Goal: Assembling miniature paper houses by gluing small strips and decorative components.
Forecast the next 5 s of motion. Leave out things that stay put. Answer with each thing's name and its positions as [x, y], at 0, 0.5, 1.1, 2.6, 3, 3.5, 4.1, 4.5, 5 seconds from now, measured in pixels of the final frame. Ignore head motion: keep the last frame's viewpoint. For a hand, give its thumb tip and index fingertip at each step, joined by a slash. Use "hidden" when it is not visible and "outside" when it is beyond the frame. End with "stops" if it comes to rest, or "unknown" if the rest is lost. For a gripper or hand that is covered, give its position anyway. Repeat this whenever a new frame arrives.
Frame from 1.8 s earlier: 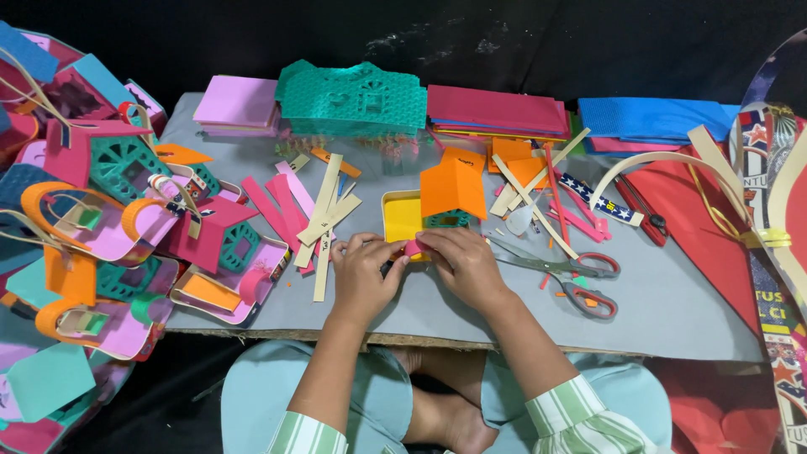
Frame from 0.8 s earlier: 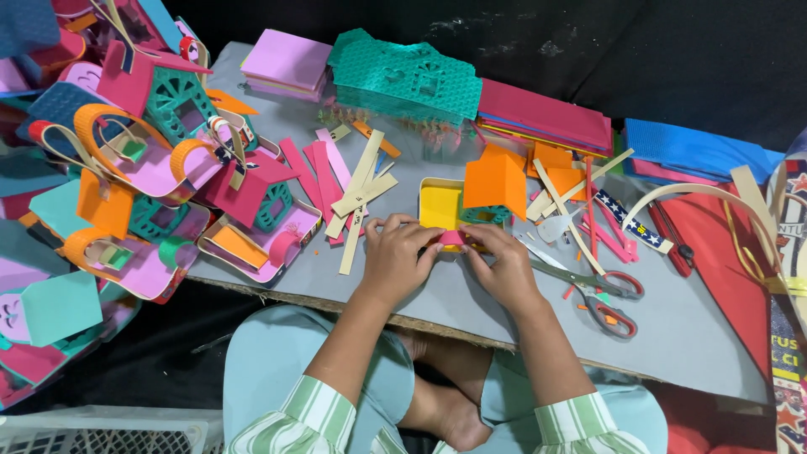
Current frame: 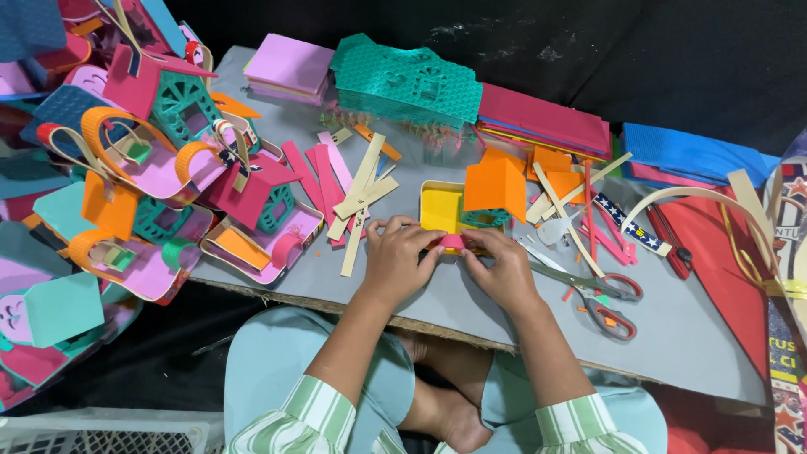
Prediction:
miniature house with orange roof on yellow tray: [469, 208] [469, 208] [469, 208] [479, 211] [465, 216] [421, 189] [428, 204] [440, 210] [441, 197]
left hand: [441, 246]/[443, 235] [439, 245]/[442, 234] [442, 247]/[444, 235] [443, 259]/[447, 221] [442, 244]/[429, 216] [377, 229]/[366, 195] [379, 222]/[375, 193] [415, 221]/[404, 201] [472, 247]/[481, 226]
right hand: [462, 253]/[461, 231] [465, 252]/[464, 228] [465, 255]/[462, 230] [509, 244]/[512, 232] [506, 242]/[504, 231] [504, 236]/[504, 211] [461, 276]/[456, 273] [553, 253]/[565, 249] [550, 229]/[562, 231]

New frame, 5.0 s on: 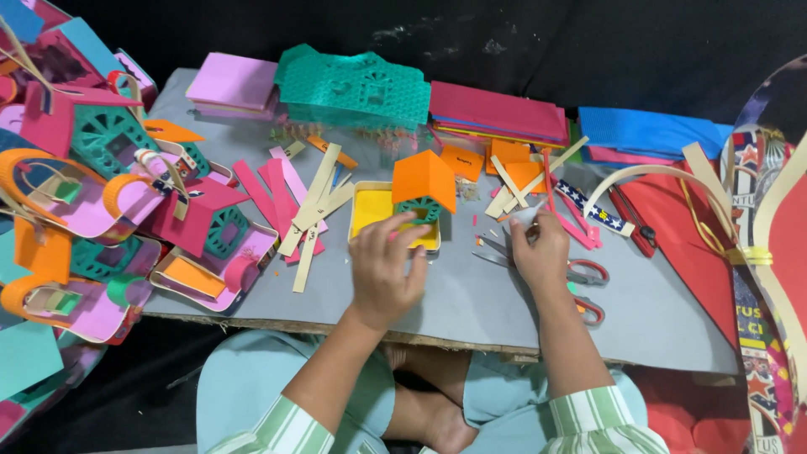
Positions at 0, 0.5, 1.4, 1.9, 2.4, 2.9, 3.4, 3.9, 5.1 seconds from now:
small beige foam piece: hidden hidden hidden hidden hidden hidden [463, 229] [451, 256] [450, 248]
dried flower sprig: [469, 192] [461, 216] [442, 267] [441, 249] [436, 253] [436, 253] [433, 251] [432, 255] [428, 260]
left hand: [424, 248]/[429, 226] [472, 207]/[479, 198] [436, 266]/[442, 252] [435, 258]/[437, 250] [435, 258]/[438, 248] [434, 255]/[437, 246] [430, 244]/[428, 235] [422, 242]/[427, 226] [433, 258]/[436, 249]
right hand: [511, 221]/[524, 222] [503, 240]/[517, 223] [474, 255]/[463, 253] [466, 193]/[467, 182] [474, 185]/[482, 183] [471, 186]/[481, 172] [474, 227]/[473, 209] [465, 257]/[456, 253] [460, 249]/[454, 239]

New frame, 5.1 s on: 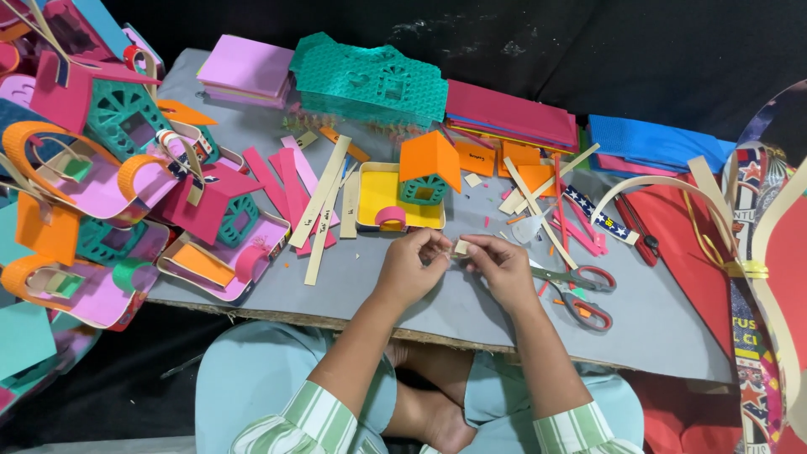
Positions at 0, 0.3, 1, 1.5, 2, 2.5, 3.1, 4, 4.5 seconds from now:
red and gray scissors: [560, 281] [560, 281] [562, 284] [566, 292] [516, 285] [488, 276] [482, 281] stops
small beige foam piece: [462, 248] [456, 254] [454, 239] [446, 233] [435, 229] [415, 213] [428, 232] [435, 229] [435, 230]
left hand: [445, 258]/[449, 249] [458, 260]/[457, 249] [447, 246]/[451, 230] [439, 242]/[439, 231] [430, 237]/[426, 230] [411, 223]/[406, 211] [422, 239]/[413, 219] [428, 241]/[410, 225] [429, 242]/[410, 223]
right hand: [470, 250]/[464, 239] [462, 260]/[463, 241] [595, 323]/[594, 292] [597, 327]/[596, 285] [530, 312]/[528, 284] [493, 311]/[499, 288] [488, 306]/[490, 298] stops

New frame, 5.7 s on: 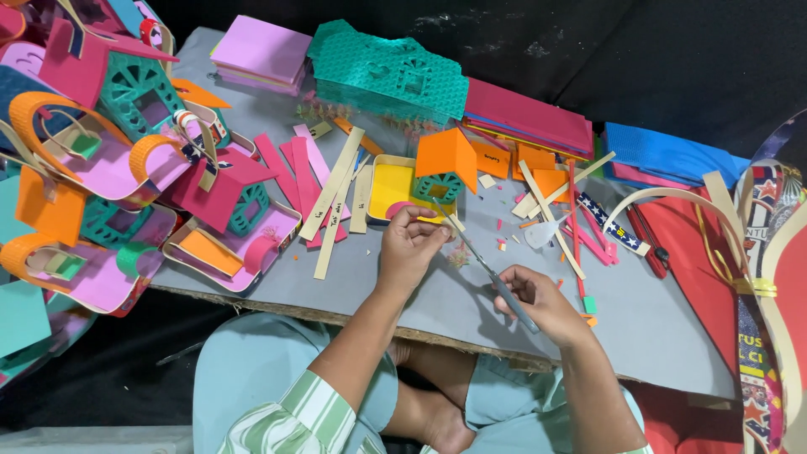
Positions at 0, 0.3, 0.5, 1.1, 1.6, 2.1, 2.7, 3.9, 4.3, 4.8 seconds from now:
red and gray scissors: [494, 277] [496, 279] [494, 278] [496, 277] [496, 277] [496, 280] [593, 243] stops
small beige foam piece: [453, 224] [454, 225] [454, 225] [454, 224] [456, 225] [454, 234] [455, 233] [464, 243] [467, 243] [476, 242]
left hand: [448, 231]/[434, 215] [449, 232]/[433, 215] [449, 232]/[433, 216] [448, 230]/[432, 218] [451, 232]/[434, 221] [455, 232]/[439, 220] [453, 238]/[455, 225] [461, 251]/[471, 232] [461, 251]/[467, 221] [452, 259]/[459, 255]
right hand: [493, 302]/[496, 294] [493, 302]/[497, 294] [493, 303]/[496, 293] [493, 304]/[497, 295] [493, 302]/[496, 296] [494, 305]/[500, 298] [592, 275]/[630, 267] [466, 247]/[469, 242] [467, 248]/[471, 239] [481, 250]/[482, 242]

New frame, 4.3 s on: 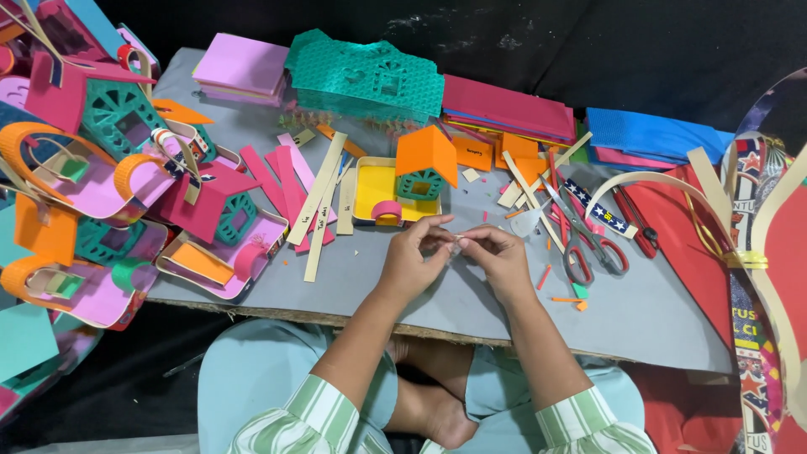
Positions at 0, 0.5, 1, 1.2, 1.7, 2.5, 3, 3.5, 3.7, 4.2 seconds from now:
small beige foam piece: [456, 240] [467, 238] [465, 236] [465, 235] [463, 234] [460, 241] [468, 238] [469, 233] [472, 233] [467, 238]
dried flower sprig: hidden [454, 253] [453, 246] [440, 235] [451, 236] [453, 245] [467, 232] stops
left hand: [450, 248]/[454, 218] [442, 256]/[449, 251] [440, 245]/[445, 244] [432, 234]/[433, 233] [443, 246]/[448, 234] [439, 252]/[458, 246] [440, 245]/[441, 221] [471, 232]/[467, 228] [469, 234]/[467, 227] [467, 241]/[466, 231]
right hand: [458, 244]/[461, 236] [473, 245]/[473, 237] [477, 230]/[472, 231] [473, 230]/[472, 230] [472, 239]/[470, 235] [468, 244]/[465, 236] [479, 235]/[478, 226] [474, 231]/[477, 224] [480, 233]/[478, 225] [471, 244]/[474, 233]

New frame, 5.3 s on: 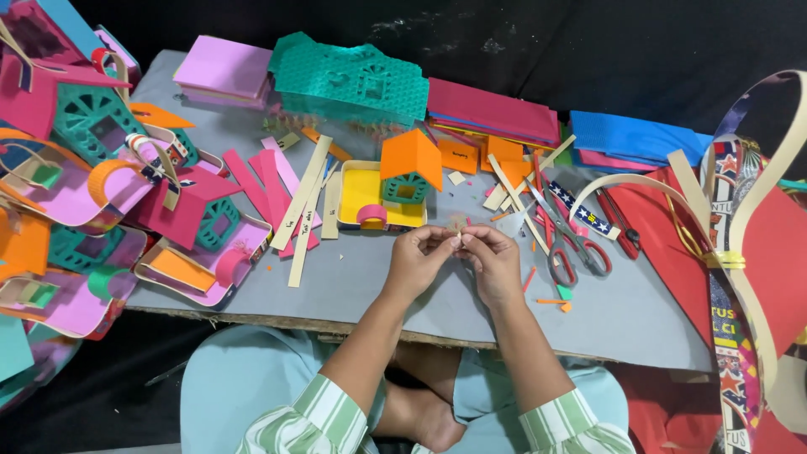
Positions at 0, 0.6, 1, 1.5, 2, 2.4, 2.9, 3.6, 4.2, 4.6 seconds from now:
small white glue bottle: [511, 224] [511, 224] [511, 224] [511, 224] [511, 224] [517, 227] [508, 208] [529, 208] [546, 223] [541, 228]
small beige foam piece: [459, 237] [460, 253] [456, 250] [452, 246] [455, 244] [444, 226] [434, 218] [438, 227] [443, 234] [443, 233]
dried flower sprig: [458, 224] [458, 237] [454, 235] [448, 233] [454, 230] [435, 218] [425, 214] [426, 223] stops
left hand: [458, 241]/[457, 235] [455, 257]/[459, 256] [458, 257]/[457, 259] [449, 248]/[451, 248] [452, 250]/[451, 247] [443, 231]/[444, 231] [431, 221]/[430, 226] [437, 231]/[434, 231] [443, 238]/[439, 236] [443, 239]/[438, 237]
right hand: [462, 236]/[463, 230] [462, 241]/[463, 231] [457, 236]/[459, 227] [464, 242]/[459, 235] [462, 244]/[461, 241] [510, 238]/[541, 208] [500, 217]/[514, 190] [534, 209]/[531, 197] [550, 223]/[544, 207] [542, 233]/[536, 216]

